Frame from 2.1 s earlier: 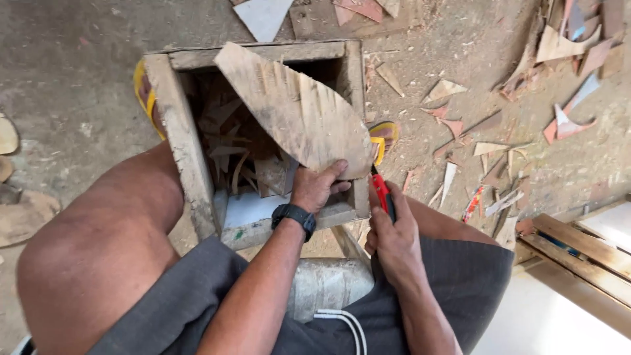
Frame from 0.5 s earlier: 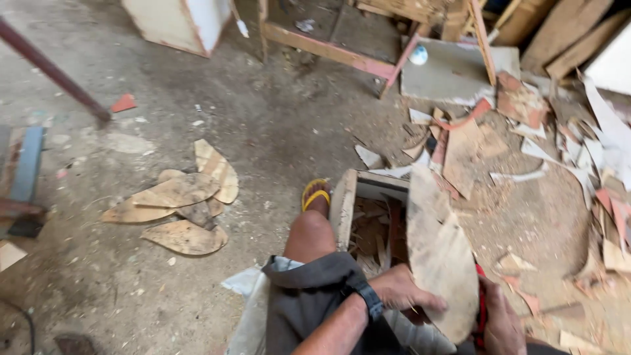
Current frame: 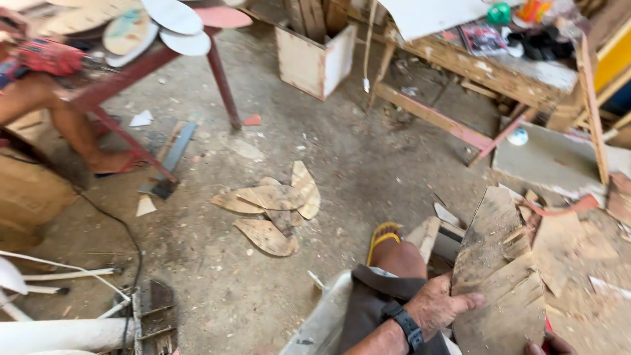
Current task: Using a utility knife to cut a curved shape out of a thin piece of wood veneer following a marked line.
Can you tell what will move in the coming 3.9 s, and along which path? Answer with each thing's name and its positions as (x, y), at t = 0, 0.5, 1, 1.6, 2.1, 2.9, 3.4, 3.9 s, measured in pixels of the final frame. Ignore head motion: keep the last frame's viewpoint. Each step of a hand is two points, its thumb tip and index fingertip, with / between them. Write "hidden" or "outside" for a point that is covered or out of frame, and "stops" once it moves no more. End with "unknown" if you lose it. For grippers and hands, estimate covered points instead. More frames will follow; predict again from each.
red-handled narrow saw knife: (534, 326) (537, 328) (539, 331) (597, 280) (536, 249) hidden hidden (626, 346)
leaf-shaped plywood cutout: (498, 271) (484, 283) (459, 273) (489, 313) (486, 285) (347, 222) (262, 217) (262, 217)
left hand: (482, 297)/(484, 281) (456, 288)/(464, 275) (456, 278)/(451, 259) (481, 309)/(480, 272) (436, 290)/(441, 256) (291, 212)/(282, 206) (293, 266)/(289, 279) unknown

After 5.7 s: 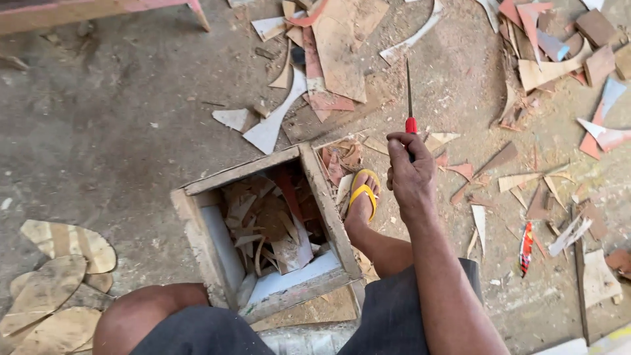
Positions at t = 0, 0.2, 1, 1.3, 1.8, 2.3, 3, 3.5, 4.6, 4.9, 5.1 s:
red-handled narrow saw knife: (411, 125) (409, 124) (423, 117) (421, 115) (423, 117) (437, 127) (399, 136) (392, 136) (376, 152) (360, 176) (374, 172)
angular plywood piece with pencil outline: (340, 139) (340, 139) (340, 139) (340, 141) (358, 109) (338, 76) (313, 216) (315, 216) (288, 234) (294, 233) (297, 232)
right hand: (392, 147)/(387, 140) (390, 149)/(392, 134) (403, 143)/(403, 130) (403, 141)/(400, 133) (406, 141)/(401, 134) (415, 149)/(415, 136) (382, 159)/(384, 145) (380, 158)/(380, 144) (364, 177)/(359, 164) (342, 197)/(349, 181) (345, 194)/(358, 176)

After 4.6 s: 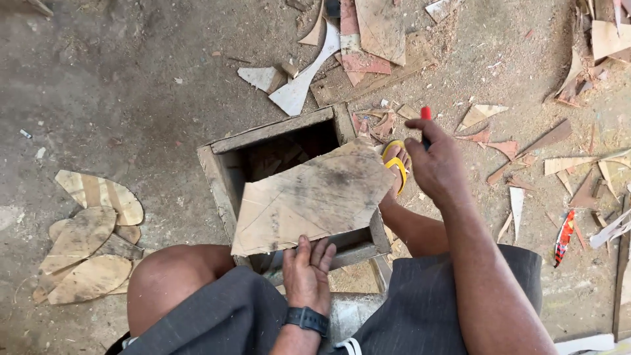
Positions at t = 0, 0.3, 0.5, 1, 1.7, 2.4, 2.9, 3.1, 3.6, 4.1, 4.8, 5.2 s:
red-handled narrow saw knife: (426, 114) (401, 142) (418, 139) (423, 137) (424, 124) (419, 111) (430, 149) (406, 187) (394, 200) (390, 209) (391, 224) (383, 206)
angular plywood piece with pencil outline: (314, 200) (319, 200) (321, 200) (343, 184) (351, 181) (335, 179) (327, 203) (318, 203) (310, 196) (305, 203) stops
left hand: (302, 240)/(303, 241) (315, 241)/(319, 243) (317, 243)/(321, 246) (348, 251)/(357, 244) (350, 166)/(335, 158) (340, 152)/(317, 125) (342, 174)/(327, 163) (334, 179)/(320, 158) (360, 168)/(335, 152) (352, 170)/(327, 161) (361, 180)/(335, 160) (363, 182)/(340, 162)
right hand: (409, 142)/(403, 128) (378, 164)/(387, 147) (382, 160)/(398, 142) (404, 155)/(409, 156) (406, 147)/(411, 134) (419, 139)/(436, 105) (428, 187)/(442, 151) (408, 224)/(422, 187) (393, 233)/(409, 201) (391, 243)/(406, 211) (392, 258)/(405, 224) (386, 238)/(392, 206)

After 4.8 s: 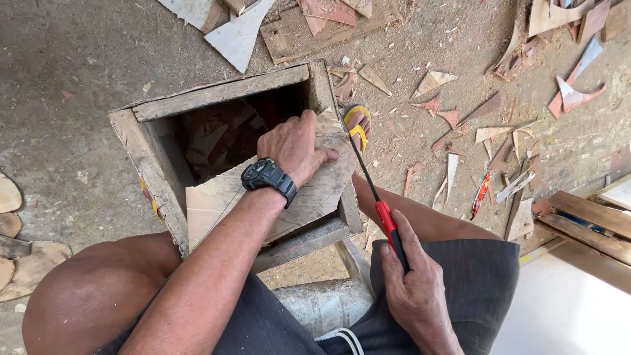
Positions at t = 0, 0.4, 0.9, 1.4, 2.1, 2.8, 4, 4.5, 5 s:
red-handled narrow saw knife: (383, 211) (372, 191) (362, 183) (380, 217) (374, 217) (371, 208) (370, 199) (373, 213) (377, 215)
right hand: (386, 249)/(397, 211) (376, 226)/(380, 190) (361, 209)/(369, 177) (384, 251)/(394, 213) (373, 248)/(379, 212) (369, 235)/(378, 202) (369, 230)/(379, 194) (371, 245)/(381, 208) (374, 251)/(383, 209)

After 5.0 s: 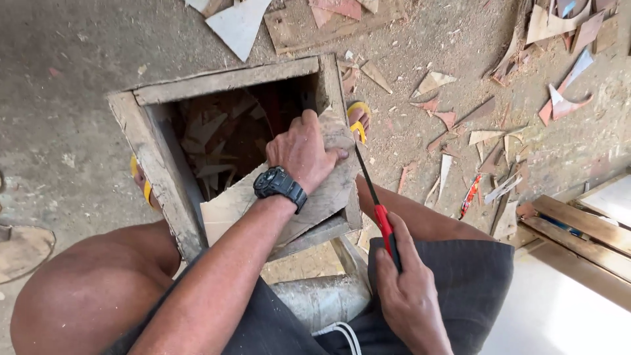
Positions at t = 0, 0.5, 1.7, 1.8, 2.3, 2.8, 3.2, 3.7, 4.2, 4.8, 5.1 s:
red-handled narrow saw knife: (382, 217) (365, 182) (364, 182) (368, 177) (363, 185) (372, 193) (361, 174) (378, 210) (388, 231) (362, 175) (370, 181)
angular plywood piece with pencil outline: (282, 189) (287, 195) (289, 193) (287, 190) (287, 192) (289, 188) (292, 194) (295, 193) stops
left hand: (346, 158)/(315, 135) (347, 159)/(315, 136) (352, 152)/(312, 134) (351, 152)/(311, 134) (350, 150)/(311, 133) (349, 153)/(311, 132) (346, 166)/(313, 131) (343, 154)/(306, 126) stops
right hand: (378, 252)/(387, 211) (363, 206)/(370, 173) (361, 205)/(372, 174) (368, 207)/(376, 176) (363, 215)/(372, 182) (370, 227)/(380, 193) (360, 200)/(364, 168) (376, 237)/(381, 201) (387, 261)/(393, 218) (360, 197)/(365, 168) (369, 209)/(373, 173)

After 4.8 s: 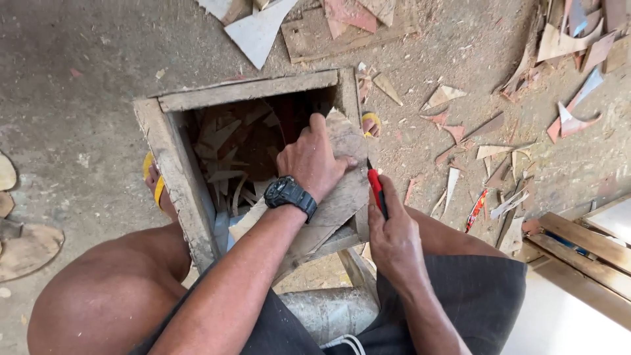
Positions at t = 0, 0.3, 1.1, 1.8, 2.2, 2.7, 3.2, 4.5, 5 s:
red-handled narrow saw knife: (375, 180) (384, 187) (376, 179) (376, 186) (379, 188) (385, 178) (377, 179) (397, 221) (383, 187)
angular plywood piece with pencil outline: (306, 195) (307, 192) (307, 189) (310, 191) (310, 196) (319, 189) (319, 193) (321, 188) (322, 189)
right hand: (373, 203)/(378, 173) (383, 216)/(387, 180) (373, 200)/(381, 176) (373, 213)/(381, 180) (379, 211)/(388, 180) (390, 211)/(391, 180) (374, 199)/(379, 179) (395, 250)/(400, 214) (381, 214)/(389, 183)

